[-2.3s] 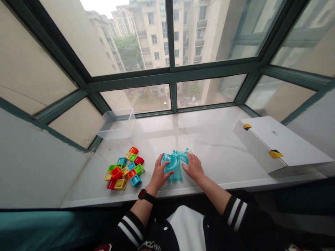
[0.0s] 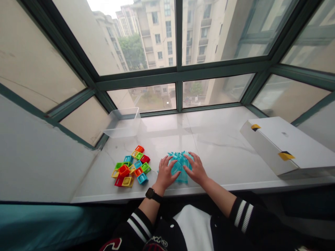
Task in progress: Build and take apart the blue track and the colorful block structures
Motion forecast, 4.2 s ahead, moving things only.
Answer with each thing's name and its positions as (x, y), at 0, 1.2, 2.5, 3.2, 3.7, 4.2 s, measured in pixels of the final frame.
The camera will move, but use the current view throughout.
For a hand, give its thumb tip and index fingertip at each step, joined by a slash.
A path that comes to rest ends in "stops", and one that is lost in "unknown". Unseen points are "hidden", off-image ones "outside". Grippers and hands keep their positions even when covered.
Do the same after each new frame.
pile of translucent blue track pieces: (180, 166) (180, 166) (168, 164) stops
left hand: (179, 171)/(178, 161) (175, 172)/(171, 163) (164, 169)/(161, 162) (158, 174)/(154, 167) (154, 173)/(151, 166) (150, 167)/(150, 161)
right hand: (186, 166)/(185, 155) (187, 163)/(187, 158) (175, 158)/(177, 149) (210, 173)/(210, 163) (209, 172)/(208, 164) (209, 172)/(208, 165)

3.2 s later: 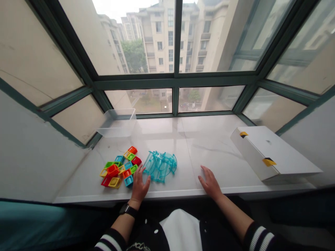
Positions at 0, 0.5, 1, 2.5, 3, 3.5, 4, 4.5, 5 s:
pile of translucent blue track pieces: (160, 166) (160, 166) (160, 166) (160, 166) (160, 166) (166, 167) (174, 170) stops
left hand: (149, 176)/(146, 168) (144, 175)/(142, 168) (141, 168)/(142, 162) (143, 173)/(141, 167) (147, 171)/(145, 163) (159, 169)/(157, 162) (165, 173)/(163, 165) (169, 183)/(164, 170) (167, 180)/(166, 172)
right hand: (200, 176)/(201, 166) (199, 175)/(199, 167) (199, 175)/(199, 168) (200, 176)/(198, 169) (190, 169)/(189, 161) (176, 167)/(176, 159) (184, 169)/(184, 161) (180, 160)/(181, 160) (178, 159)/(179, 160)

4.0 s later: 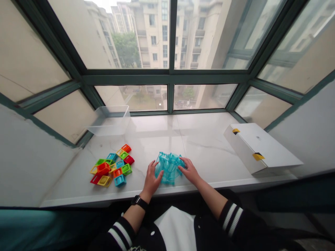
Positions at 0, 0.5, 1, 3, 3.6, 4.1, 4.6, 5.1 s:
left hand: (161, 171)/(158, 163) (165, 180)/(160, 167) (162, 177)/(162, 169) (196, 160)/(187, 154) (192, 160)/(184, 154) (193, 160)/(184, 154) stops
right hand: (180, 166)/(180, 158) (175, 157)/(176, 157) (174, 156)/(174, 157) (191, 157)/(189, 155) stops

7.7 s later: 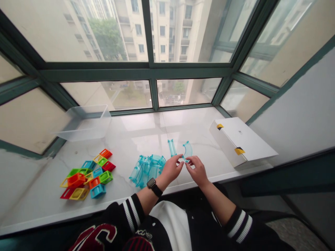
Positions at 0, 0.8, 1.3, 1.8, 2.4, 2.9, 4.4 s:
left hand: (183, 162)/(184, 155) (191, 163)/(184, 152) (190, 161)/(185, 151) (190, 161)/(185, 150) (168, 166)/(169, 155) (123, 175)/(122, 168) (139, 185)/(141, 177)
right hand: (187, 163)/(185, 159) (187, 154)/(184, 151) (187, 155)/(184, 153) (187, 155)/(184, 153) (187, 155)/(184, 153) (187, 155)/(185, 153) (160, 167)/(158, 161)

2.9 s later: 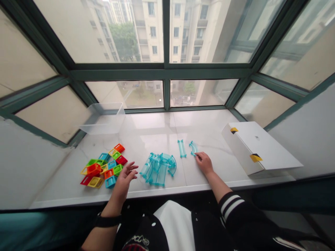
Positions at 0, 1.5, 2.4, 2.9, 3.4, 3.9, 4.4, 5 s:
long arched blue track piece: hidden (166, 160) (171, 148) (179, 149) (183, 151) (208, 144) (206, 147) (206, 148)
left hand: (135, 169)/(133, 163) (148, 181)/(151, 173) (146, 179)/(148, 172) (148, 179)/(152, 175) (149, 178)/(151, 173) (140, 176)/(138, 169) stops
right hand: (197, 157)/(194, 155) (169, 166)/(167, 160) (178, 157)/(178, 155) (187, 159)/(186, 157) (191, 162)/(189, 160) (209, 154)/(210, 152) (206, 153)/(209, 151) (207, 157)/(212, 152)

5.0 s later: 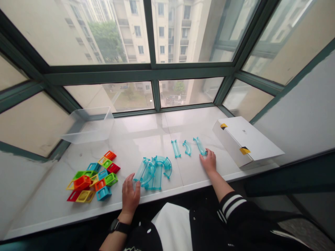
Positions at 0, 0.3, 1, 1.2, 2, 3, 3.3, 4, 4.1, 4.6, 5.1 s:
right hand: (201, 155)/(205, 149) (201, 154)/(204, 149) (204, 157)/(202, 151) (205, 158)/(202, 152) (205, 158)/(202, 153) (205, 157)/(202, 153) (205, 157)/(202, 152) (184, 163)/(181, 156) stops

